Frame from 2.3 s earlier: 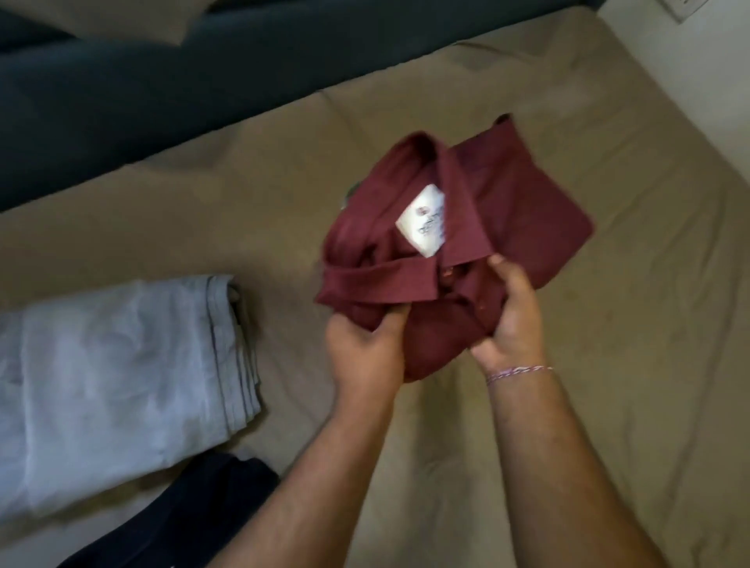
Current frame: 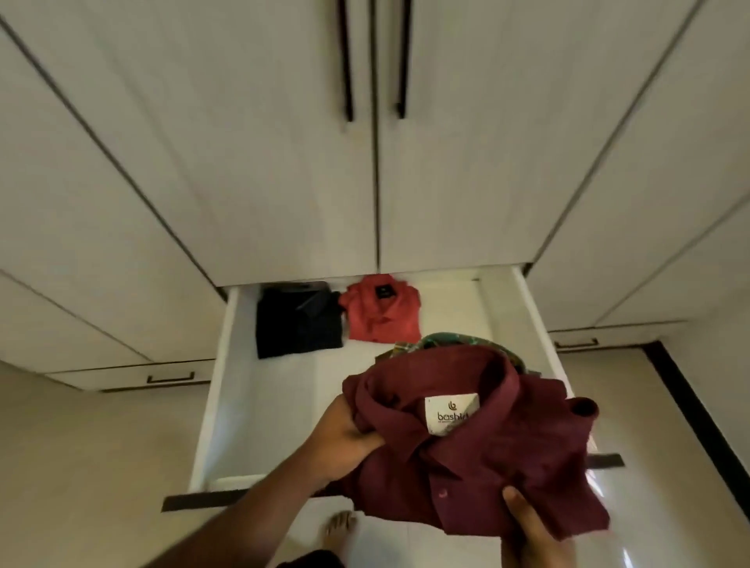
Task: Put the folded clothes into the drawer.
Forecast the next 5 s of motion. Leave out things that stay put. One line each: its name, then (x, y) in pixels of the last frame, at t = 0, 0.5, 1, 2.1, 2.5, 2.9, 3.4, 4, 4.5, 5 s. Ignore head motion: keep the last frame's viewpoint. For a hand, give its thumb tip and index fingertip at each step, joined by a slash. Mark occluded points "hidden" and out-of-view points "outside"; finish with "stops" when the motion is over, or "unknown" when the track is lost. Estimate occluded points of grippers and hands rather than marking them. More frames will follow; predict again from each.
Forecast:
maroon folded shirt: (469, 445) (320, 387) (313, 392) (421, 382) (412, 379) (427, 376) (477, 336) (473, 341) stops
green plaid folded shirt: (451, 342) (352, 337) (296, 335) (384, 340) (392, 357) (401, 374) stops
left hand: (404, 425)/(393, 374) (270, 390)/(262, 367) (269, 388)/(260, 381) (374, 378)/(370, 368) (365, 371)/(355, 357) (387, 377)/(376, 362) (483, 361)/(474, 358) (427, 381)/(421, 342) (421, 366)/(404, 334) (327, 418)/(314, 384)

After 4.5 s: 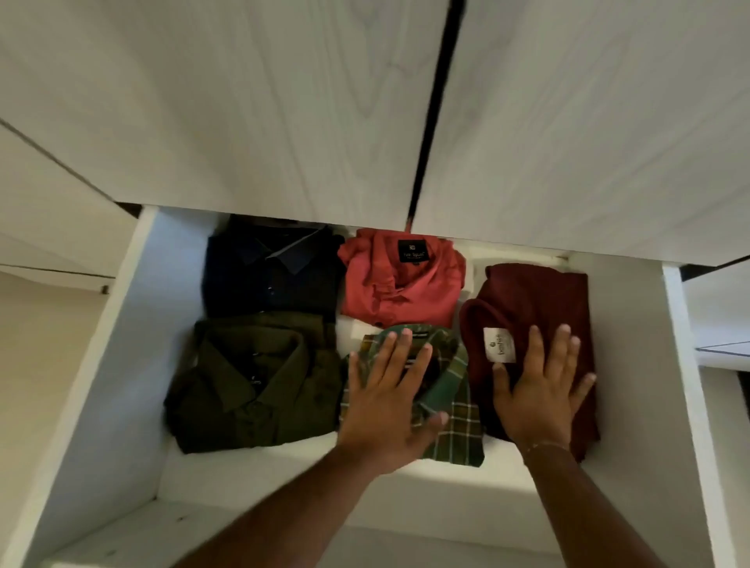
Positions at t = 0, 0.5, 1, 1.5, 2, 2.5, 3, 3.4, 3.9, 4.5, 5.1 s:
white drawer with black handle: (381, 404) (381, 404) (381, 404) (382, 434) (400, 315) (400, 268) (396, 251) stops
white drawer with black handle: hidden hidden hidden hidden hidden (367, 309) (385, 308) (387, 321) (375, 398) (408, 548) (408, 548)
left hand: (444, 408)/(426, 343) (280, 439)/(272, 380) (273, 468)/(278, 383) outside/(226, 532) (248, 378)/(231, 344) (328, 311)/(293, 250) (373, 331)/(379, 294) (371, 368)/(380, 338) (330, 475)/(344, 481) outside outside
right hand: (500, 364)/(534, 331) (367, 436)/(380, 382) (315, 547)/(333, 436) outside/(305, 567) (371, 411)/(398, 356) (383, 318)/(402, 268) (390, 339)/(399, 301) (373, 368)/(393, 343) (388, 485)/(388, 492) outside outside

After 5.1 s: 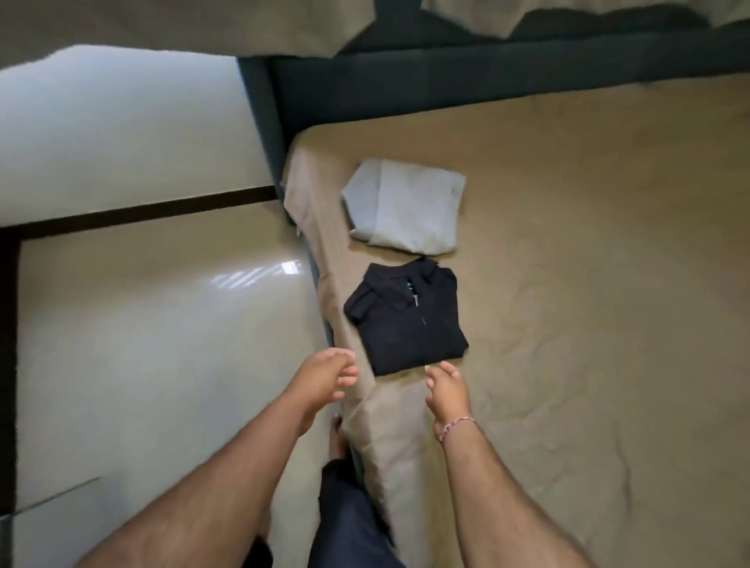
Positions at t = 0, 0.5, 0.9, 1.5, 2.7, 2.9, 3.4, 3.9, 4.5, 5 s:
black zip-collar shirt: (408, 316) (406, 308) (405, 285) (218, 308) outside outside outside hidden hidden hidden
white drawer with black handle: (47, 533) (47, 533) (47, 533) (47, 533) (47, 533) outside outside outside stops
left hand: (350, 355)/(358, 360) (396, 305)/(374, 319) (384, 278)/(387, 284) (177, 327)/(164, 306) outside outside outside outside outside outside
right hand: (422, 364)/(433, 362) (429, 322)/(429, 328) (408, 288)/(401, 290) (238, 309)/(242, 298) outside outside outside outside outside outside

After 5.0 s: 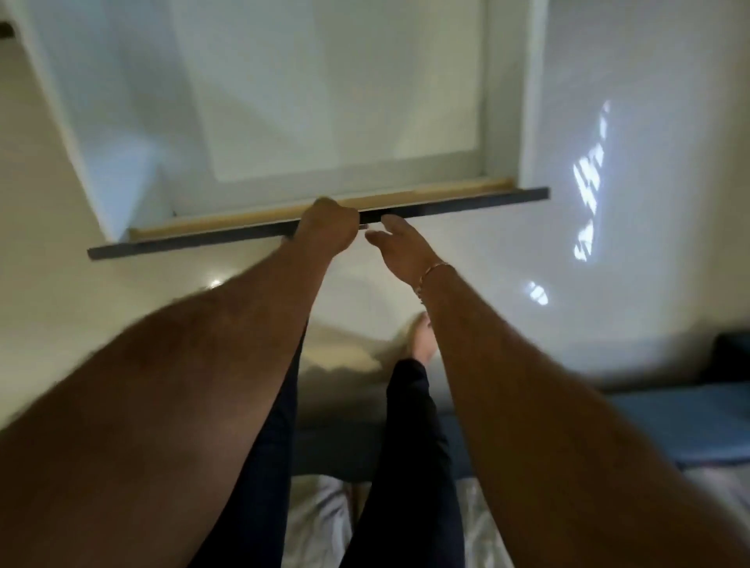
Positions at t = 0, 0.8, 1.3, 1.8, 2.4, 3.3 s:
light grey folded trousers: outside outside outside outside (522, 223) (293, 59)
white drawer with black handle: (316, 123) (746, 442) (746, 442) (746, 442) (746, 442) (338, 126)
left hand: (342, 220)/(342, 229) outside outside outside (535, 191)/(487, 161) (234, 279)/(254, 246)
right hand: (367, 233)/(368, 232) outside outside outside (562, 275)/(576, 247) (329, 259)/(308, 237)

